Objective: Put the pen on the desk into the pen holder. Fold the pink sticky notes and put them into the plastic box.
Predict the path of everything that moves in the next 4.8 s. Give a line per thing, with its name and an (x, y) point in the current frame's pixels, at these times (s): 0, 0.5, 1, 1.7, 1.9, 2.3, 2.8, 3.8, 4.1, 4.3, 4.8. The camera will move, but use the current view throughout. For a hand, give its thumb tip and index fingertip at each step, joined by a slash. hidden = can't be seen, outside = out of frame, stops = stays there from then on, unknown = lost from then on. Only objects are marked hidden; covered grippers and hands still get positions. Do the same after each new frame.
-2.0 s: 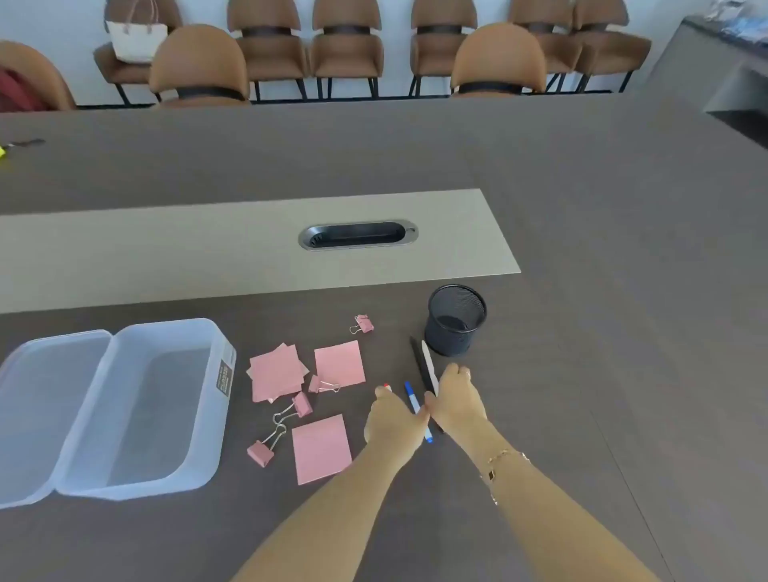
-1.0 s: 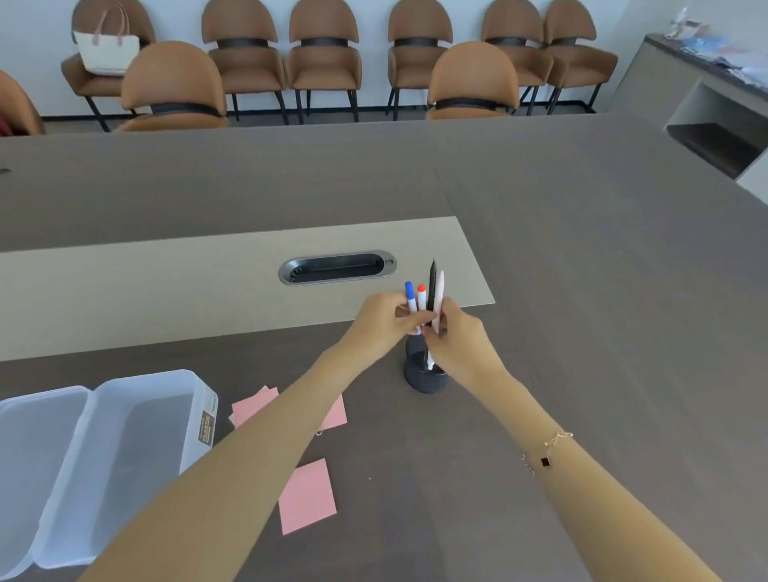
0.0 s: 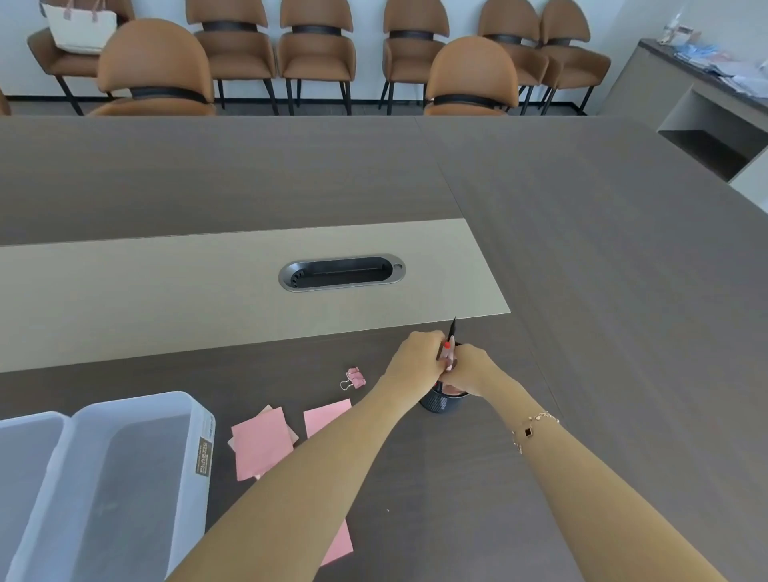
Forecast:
bunch of pens: (449, 354) (430, 369) stops
loose stack of pink sticky notes: (262, 442) (262, 442) (262, 442) (275, 431) (275, 432) (256, 410) (228, 438) (305, 494) (322, 510) (327, 502) (136, 435)
pink sticky note: (325, 418) (325, 418) (325, 418) (322, 411) (308, 408) (296, 423) (248, 481) (300, 507) (318, 521) (322, 513) (116, 448)
pink sticky note: (340, 544) (340, 544) (340, 544) (340, 544) (340, 544) (340, 544) (307, 543) (292, 526) (312, 534) (317, 525) (79, 471)
left hand: (444, 357)/(441, 354) (416, 372)/(427, 364) (283, 466)/(283, 450) (278, 440)/(227, 447) (269, 438)/(247, 444) (272, 412)/(287, 408) (229, 479)/(227, 459) (262, 503)/(293, 500) (292, 505)/(310, 511) (296, 506)/(312, 512) (56, 476)/(72, 430)
right hand: (449, 374)/(452, 379) (449, 372)/(438, 384) (353, 414)/(340, 403) (336, 408)/(338, 413) (306, 409)/(314, 419) (285, 428)/(297, 423) (323, 540)/(316, 487) (298, 517)/(299, 477) (326, 529)/(315, 515) (333, 527)/(321, 517) (146, 455)/(134, 425)

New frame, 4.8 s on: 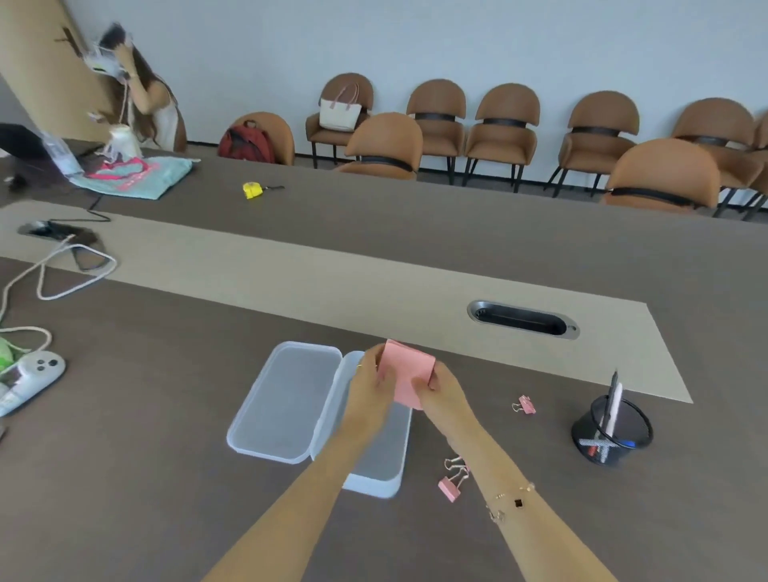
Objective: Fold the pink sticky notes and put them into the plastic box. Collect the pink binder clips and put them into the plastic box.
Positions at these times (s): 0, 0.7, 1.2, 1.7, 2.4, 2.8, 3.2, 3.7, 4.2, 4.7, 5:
loose stack of pink sticky notes: (406, 372) (357, 390) (364, 395) stops
pink sticky note: (406, 372) (351, 382) hidden hidden hidden hidden hidden hidden hidden hidden hidden
pink sticky note: (406, 372) (352, 384) hidden hidden hidden hidden hidden hidden hidden hidden hidden
small pink binder clip: (526, 406) (526, 406) hidden hidden (483, 445) (491, 443) (508, 426) (499, 444) hidden hidden hidden
pink binder clip: (484, 445) (484, 445) (484, 445) (484, 445) (482, 445) (492, 443) (504, 424) (497, 442) (486, 446) (475, 450) (446, 422)
pink binder clip: (456, 463) (456, 463) (456, 463) (456, 463) (467, 448) (469, 452) (485, 450) (492, 481) (491, 476) (493, 488) (500, 485)
pink binder clip: (450, 487) (450, 487) (450, 487) hidden hidden hidden (470, 478) (450, 429) (453, 427) (453, 416) (429, 400)
left hand: (391, 371)/(394, 351) (331, 365)/(351, 355) (460, 407)/(474, 389) (469, 458)/(464, 445) (453, 453)/(458, 456) (450, 458)/(465, 453) (471, 451)/(476, 453) (446, 431)/(454, 430) (448, 426)/(460, 428) (448, 415)/(460, 419) (485, 464)/(467, 442)
right hand: (424, 382)/(413, 364) (363, 389)/(370, 385) (504, 391)/(500, 370) (533, 423)/(519, 408) (490, 447)/(485, 435) (497, 440)/(496, 431) (501, 425)/(497, 425) (492, 447)/(494, 445) (490, 472)/(494, 466) (506, 473)/(505, 488) (492, 456)/(502, 480)

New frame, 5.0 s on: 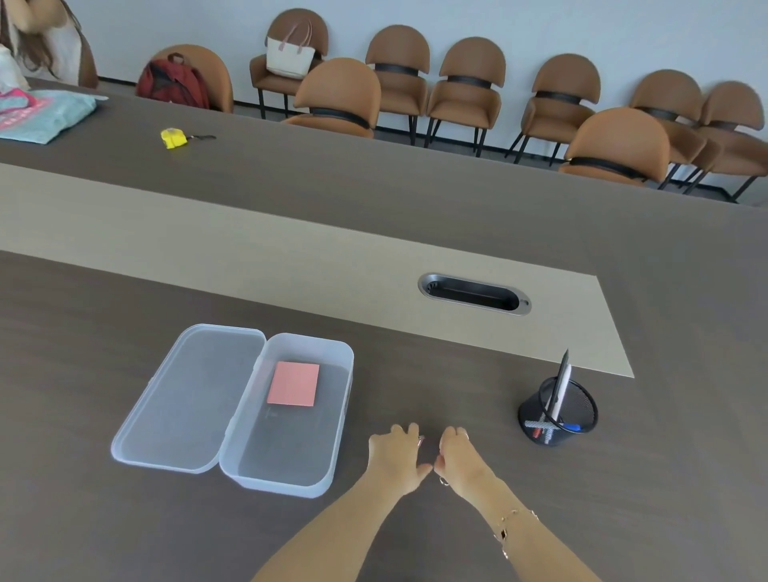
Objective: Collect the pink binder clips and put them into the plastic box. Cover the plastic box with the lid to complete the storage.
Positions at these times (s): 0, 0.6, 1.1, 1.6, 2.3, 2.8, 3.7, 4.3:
pink binder clip: (382, 417) (304, 354) (296, 383) (286, 416) (286, 416) (286, 416) hidden hidden
pink binder clip: (442, 478) (341, 342) (302, 424) (270, 451) (270, 451) (270, 451) hidden hidden
pink binder clip: (364, 391) (307, 355) (301, 389) (295, 418) (295, 418) (295, 418) hidden hidden
translucent plastic box lid: (190, 397) (190, 397) (190, 397) (190, 397) (196, 387) (329, 363) (370, 390) (370, 390)
left hand: (426, 456)/(409, 432) (305, 356)/(297, 369) (305, 424)/(302, 427) (258, 381)/(274, 367) (136, 429)/(131, 443) (351, 385)/(338, 343) (419, 445)/(401, 444) (417, 496)/(412, 436)
right hand: (435, 446)/(444, 472) (340, 338)/(336, 334) (308, 412)/(313, 398) (318, 397)/(310, 398) (335, 458)/(342, 443) (413, 442)/(403, 439) (414, 420)/(406, 437) (419, 430)/(406, 441)

